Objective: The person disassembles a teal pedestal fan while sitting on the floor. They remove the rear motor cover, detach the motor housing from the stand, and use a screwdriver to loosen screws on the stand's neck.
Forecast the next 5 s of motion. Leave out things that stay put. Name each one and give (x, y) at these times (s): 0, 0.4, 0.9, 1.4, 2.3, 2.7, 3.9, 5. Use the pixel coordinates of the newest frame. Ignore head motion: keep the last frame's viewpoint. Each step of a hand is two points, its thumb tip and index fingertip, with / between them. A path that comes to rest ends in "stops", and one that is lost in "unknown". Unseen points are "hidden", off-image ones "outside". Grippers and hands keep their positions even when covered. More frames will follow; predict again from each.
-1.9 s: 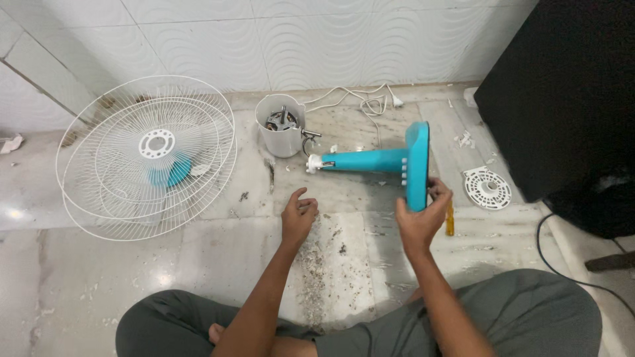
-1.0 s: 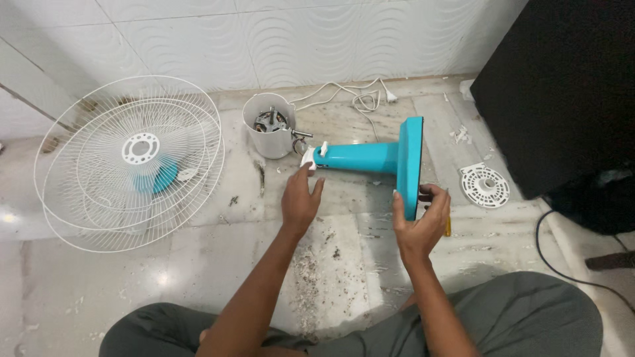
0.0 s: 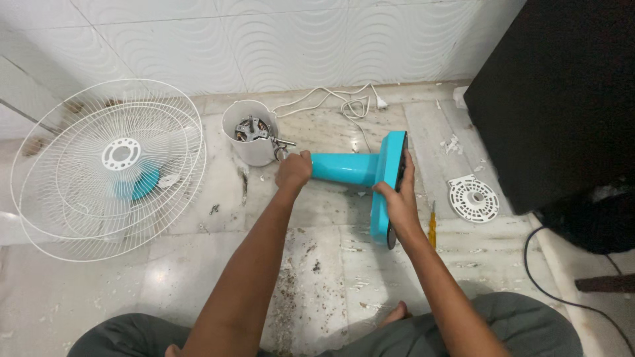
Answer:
left hand: (304, 152)/(306, 169) (305, 163)/(297, 151) (302, 176)/(300, 158) (307, 166)/(298, 171) (304, 170)/(301, 156) (300, 171)/(297, 160) (302, 174)/(305, 163) (305, 171)/(295, 171)

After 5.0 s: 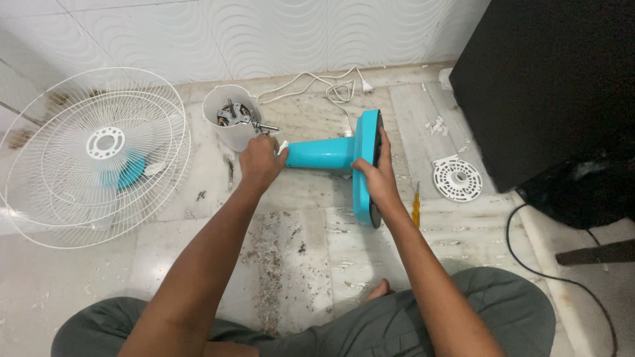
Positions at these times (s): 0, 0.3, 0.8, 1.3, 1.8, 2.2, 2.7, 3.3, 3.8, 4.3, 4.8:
left hand: (287, 151)/(276, 151) (290, 147)/(274, 150) (287, 153)/(282, 147) (290, 150)/(284, 139) (287, 149)/(276, 154) (279, 155)/(286, 141) (287, 149)/(286, 141) (287, 150)/(277, 148) (285, 154)/(277, 139) (286, 152)/(285, 143) (284, 159)/(282, 148)

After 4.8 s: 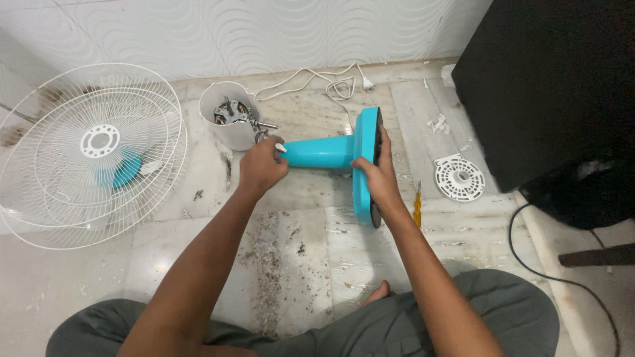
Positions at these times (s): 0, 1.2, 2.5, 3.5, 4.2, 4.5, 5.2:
teal fan stand with base: (347, 153) (345, 156) (344, 155) (348, 163) (360, 162) (369, 162) (360, 159)
white knob bolt: (281, 148) (192, 204) (184, 208) stops
white plastic housing with fan motor: (229, 114) (229, 114) (229, 114) (229, 114) (234, 118) (234, 123) (230, 153)
yellow-handled screwdriver: (417, 205) (417, 205) (417, 205) (417, 205) (417, 205) (425, 203) (405, 186)
left hand: (284, 157)/(281, 146) (194, 206)/(187, 204) (229, 201)/(223, 196) (263, 178)/(267, 176) (230, 147)/(227, 126) (233, 142)/(234, 136) (233, 170)/(233, 165)
right hand: (355, 163)/(381, 123) (352, 164)/(376, 131) (347, 207)/(383, 158) (354, 216)/(384, 173) (387, 238)/(401, 194) (418, 215)/(434, 198) (385, 187)/(406, 177)

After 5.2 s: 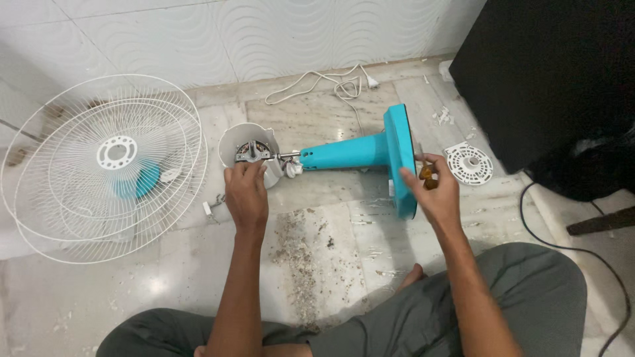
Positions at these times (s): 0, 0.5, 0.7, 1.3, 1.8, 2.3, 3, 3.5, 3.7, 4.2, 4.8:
teal fan stand with base: (377, 152) (396, 157) (396, 159) (396, 163) (392, 166) (410, 164) (398, 166) (403, 164) (404, 161) (407, 154) (405, 155)
yellow-handled screwdriver: (427, 173) (453, 180) (450, 181) (378, 169) (350, 177) (336, 178) (296, 182) hidden hidden hidden hidden
left hand: (263, 169)/(262, 164) (282, 183)/(271, 171) (293, 187)/(278, 170) (311, 189)/(302, 181) (318, 177)/(309, 176) (328, 178)/(319, 170) (316, 185)/(309, 173) (317, 186)/(309, 174) stops
right hand: (408, 175)/(424, 165) (421, 181)/(446, 157) (419, 184)/(445, 159) (384, 181)/(393, 171) (363, 192)/(367, 182) (351, 194)/(357, 184) (325, 191)/(329, 188) (328, 180)/(331, 173) (330, 173)/(331, 170) (317, 170)/(319, 169) (325, 174)/(323, 166)

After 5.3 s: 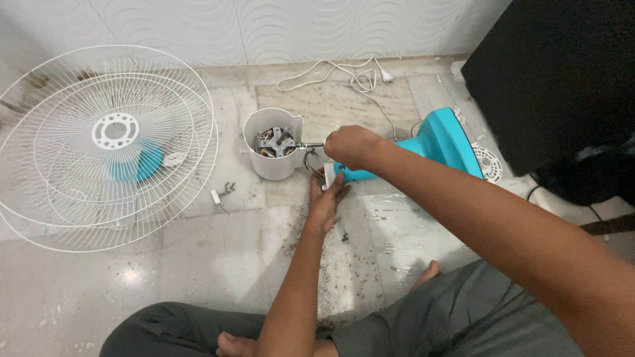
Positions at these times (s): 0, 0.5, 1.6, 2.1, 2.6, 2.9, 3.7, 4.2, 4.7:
right hand: (348, 157)/(344, 155) (349, 167)/(350, 156) (350, 165)/(349, 155) (340, 168)/(349, 155) (351, 163)/(349, 153) (345, 155)/(340, 152) (346, 157)/(341, 151) (338, 153)/(344, 150) (346, 165)/(349, 153)

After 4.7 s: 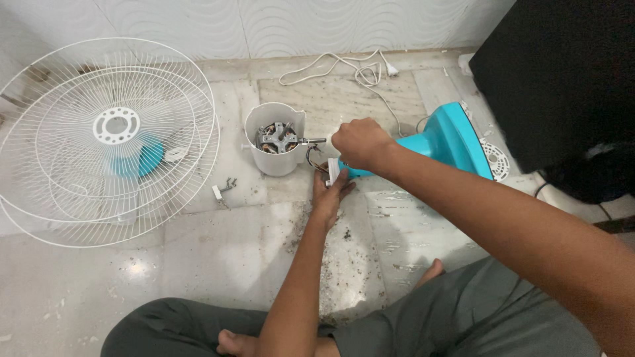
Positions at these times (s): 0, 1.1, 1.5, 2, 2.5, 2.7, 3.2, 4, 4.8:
right hand: (348, 161)/(351, 150) (351, 155)/(348, 149) (333, 159)/(342, 146) (347, 160)/(354, 149) (345, 168)/(338, 150) (340, 151)/(347, 150) (346, 163)/(351, 151) (346, 156)/(347, 153) (335, 159)/(340, 150)

